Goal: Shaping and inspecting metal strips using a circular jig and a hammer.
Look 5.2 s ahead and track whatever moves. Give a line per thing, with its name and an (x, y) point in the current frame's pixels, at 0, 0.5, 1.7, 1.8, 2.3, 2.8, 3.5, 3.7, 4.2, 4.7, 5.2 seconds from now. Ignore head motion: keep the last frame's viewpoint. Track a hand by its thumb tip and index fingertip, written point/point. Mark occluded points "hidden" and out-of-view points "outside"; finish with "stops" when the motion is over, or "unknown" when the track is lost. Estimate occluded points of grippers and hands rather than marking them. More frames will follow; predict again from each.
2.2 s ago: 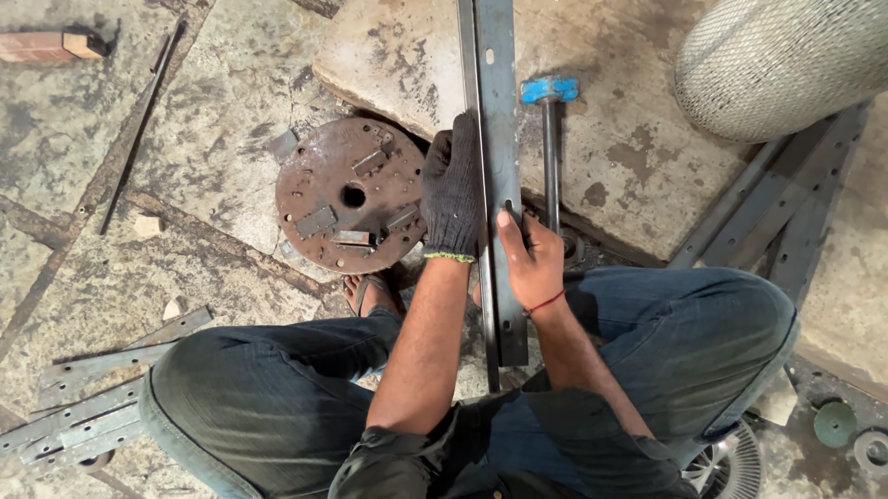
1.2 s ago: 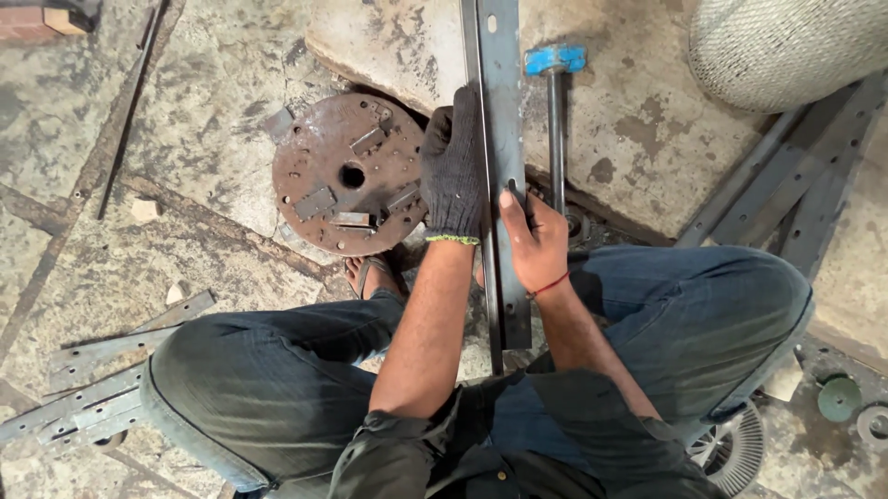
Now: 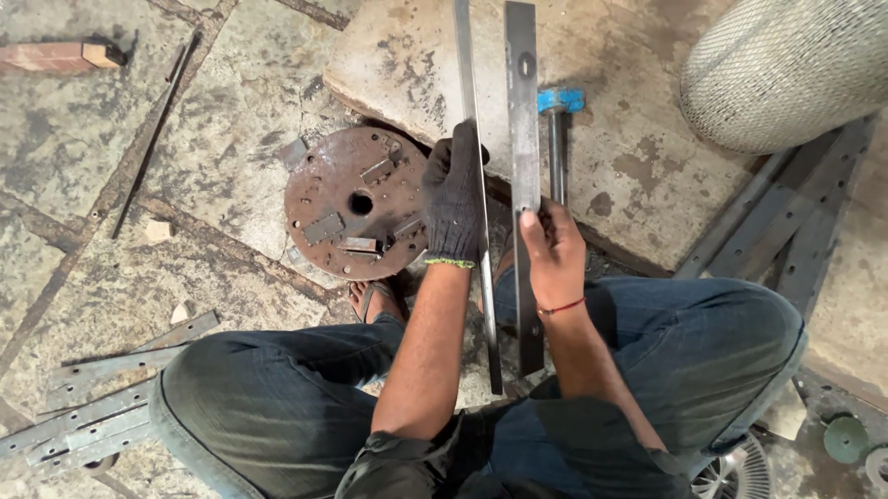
flat perforated metal strip: (526, 187) (514, 182) (517, 188) (517, 187) (517, 189) (514, 190) (516, 191) (515, 190) (513, 192) (512, 201) (471, 224)
long narrow steel bar: (480, 194) (493, 196) (490, 201) (491, 200) (493, 200) (493, 199) (492, 199) (490, 200) (487, 200) (452, 226) (447, 277)
left hand: (462, 128)/(479, 157) (477, 134)/(486, 164) (483, 133)/(493, 168) (483, 134)/(493, 168) (483, 134)/(493, 169) (482, 135)/(492, 170) (482, 136)/(493, 169) (481, 137)/(493, 167) (480, 135)/(492, 171) (468, 205)/(457, 212) (469, 252)/(461, 248)
right hand: (527, 216)/(529, 206) (509, 225)/(522, 214) (517, 223)/(523, 208) (515, 222)/(521, 207) (516, 223)/(521, 207) (514, 224)/(521, 211) (515, 225)/(520, 208) (514, 224)/(520, 207) (513, 226)/(519, 209) (508, 226)/(519, 214) (468, 235)/(483, 220)

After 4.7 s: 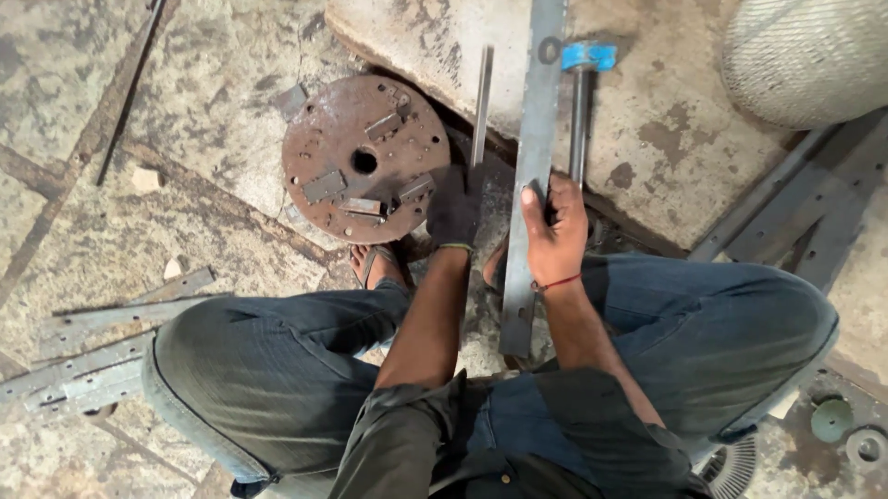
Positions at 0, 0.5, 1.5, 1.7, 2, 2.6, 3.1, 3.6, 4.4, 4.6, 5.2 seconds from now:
flat perforated metal strip: (533, 166) (483, 189) (434, 166) (426, 155) (429, 153) (443, 163) (468, 144) (446, 168) (427, 133) (426, 134) (451, 162)
long narrow steel bar: (473, 194) (429, 238) (372, 191) stops
blue-headed hammer: (580, 128) (580, 128) (580, 128) (600, 101) (608, 108) (476, 171) (474, 163) (482, 142) (445, 170) (463, 162) (458, 166)
left hand: (479, 167)/(466, 174) (474, 217)/(465, 212) (474, 226)/(466, 226) (462, 208)/(457, 217) (478, 224)/(473, 223) (480, 211)/(480, 222) (510, 215)/(503, 215) (517, 231)/(477, 215) (469, 187)/(470, 198) (473, 197)/(469, 201) (489, 216)/(484, 226)
right hand: (527, 194)/(539, 181) (479, 200)/(496, 184) (567, 132)/(609, 115) (594, 147)/(621, 134) (607, 141)/(627, 143) (501, 234)/(509, 254) (500, 210)/(509, 234) (483, 198)/(497, 206) (470, 213)/(493, 207) (490, 222)/(509, 236) (481, 219)/(500, 219)

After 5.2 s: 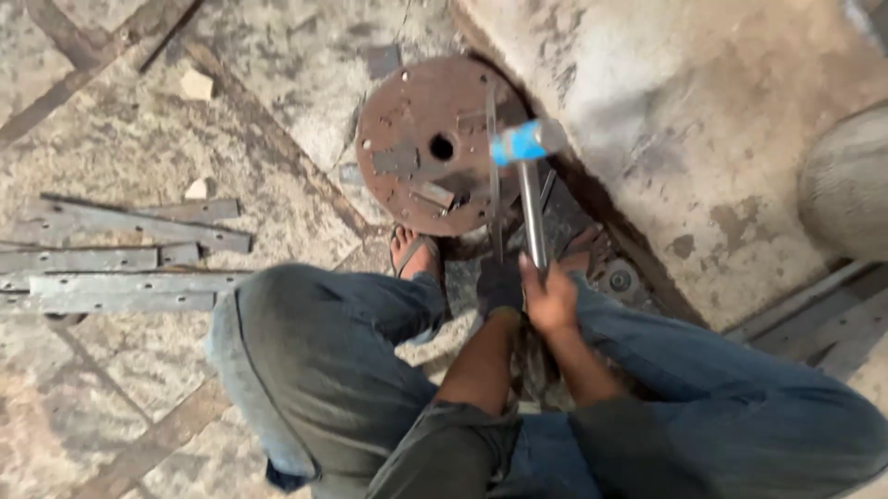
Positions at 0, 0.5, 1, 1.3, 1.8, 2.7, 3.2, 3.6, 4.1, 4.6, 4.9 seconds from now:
flat perforated metal strip: (494, 187) (483, 170) (485, 160) (490, 176) (491, 203) (480, 174) (525, 207) (549, 231) (575, 228) (631, 207) (648, 207)
long narrow steel bar: (518, 243) (518, 243) (518, 243) (518, 243) (518, 243) (518, 243) (617, 343) (557, 313) (525, 311) (584, 271) (667, 228)
blue-headed hammer: (533, 211) (608, 226) (587, 211) (530, 209) (607, 206) (675, 218) (688, 227) stops
left hand: (512, 252)/(502, 259) (507, 240)/(502, 251) (508, 244)/(501, 238) (505, 241)/(499, 251) (503, 268)/(496, 278) (496, 253)/(490, 237) (554, 254)/(533, 259) (506, 274)/(487, 265) (490, 285)/(484, 277) (519, 230)/(519, 224) (559, 152)/(564, 150)
right hand: (523, 261)/(536, 265) (559, 267)/(563, 267) (549, 277)/(560, 256) (522, 256)/(541, 250) (557, 267)/(556, 269) (635, 235)/(654, 236) (528, 227)/(528, 228) (552, 226)/(556, 226) (576, 227)/(573, 236) (616, 233)/(619, 237) (623, 246)/(628, 242)

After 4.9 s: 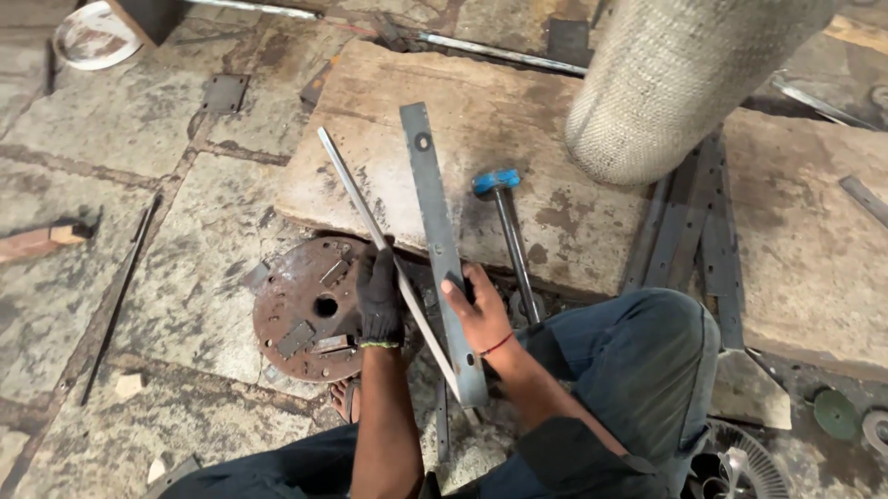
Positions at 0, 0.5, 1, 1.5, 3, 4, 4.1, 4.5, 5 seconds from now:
left hand: (385, 252)/(391, 248) (393, 234)/(395, 219) (399, 232)/(403, 219) (403, 232)/(404, 218) (407, 233)/(416, 232) (404, 235)/(405, 218) (403, 235)/(409, 219) (412, 235)/(413, 224) (415, 235)/(417, 222)

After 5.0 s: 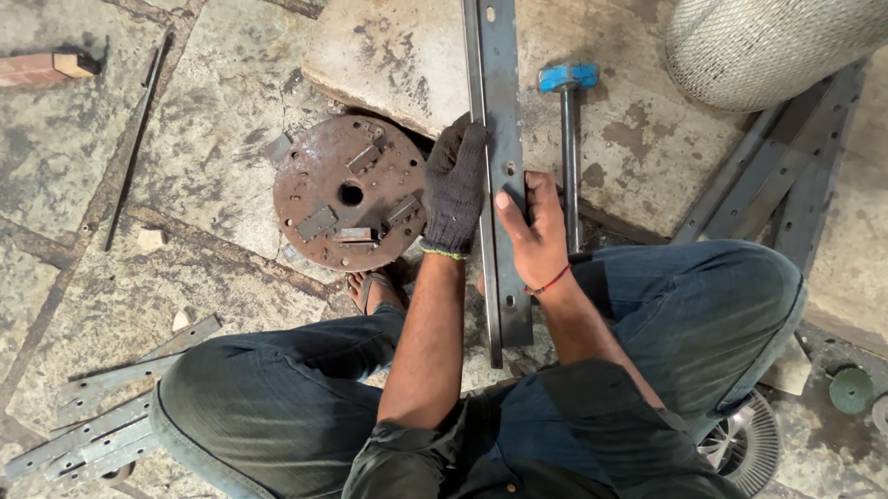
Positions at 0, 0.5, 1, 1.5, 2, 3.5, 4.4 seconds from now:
flat perforated metal strip: (505, 152) (507, 153) (506, 154) (506, 155) (506, 154) (508, 173) (500, 156)
right hand: (500, 197)/(509, 185) (501, 196)/(510, 186) (498, 199)/(509, 184) (496, 202)/(510, 185) (494, 203)/(511, 185) (521, 189)/(497, 202) (504, 197)/(500, 184)

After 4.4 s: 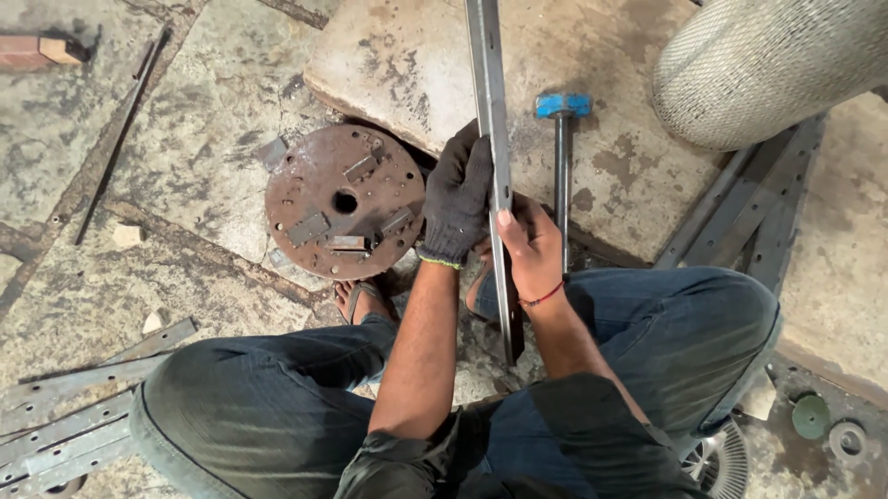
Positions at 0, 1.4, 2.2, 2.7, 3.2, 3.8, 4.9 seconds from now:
flat perforated metal strip: (501, 173) (515, 179) (515, 185) (514, 184) (515, 183) (514, 182) (453, 204)
long narrow steel bar: (491, 177) (491, 187) (492, 194) (491, 193) (492, 192) (492, 191) (461, 281)
left hand: (486, 146)/(485, 125) (487, 151)/(487, 132) (489, 151)/(488, 133) (487, 154)/(487, 135) (489, 152)/(490, 135) (487, 154)/(487, 136) (462, 258)/(454, 261)
right hand: (504, 213)/(499, 200) (516, 210)/(519, 214) (516, 212)/(519, 214) (514, 211)/(518, 213) (516, 212)/(518, 213) (517, 209)/(518, 211) (458, 226)/(467, 224)

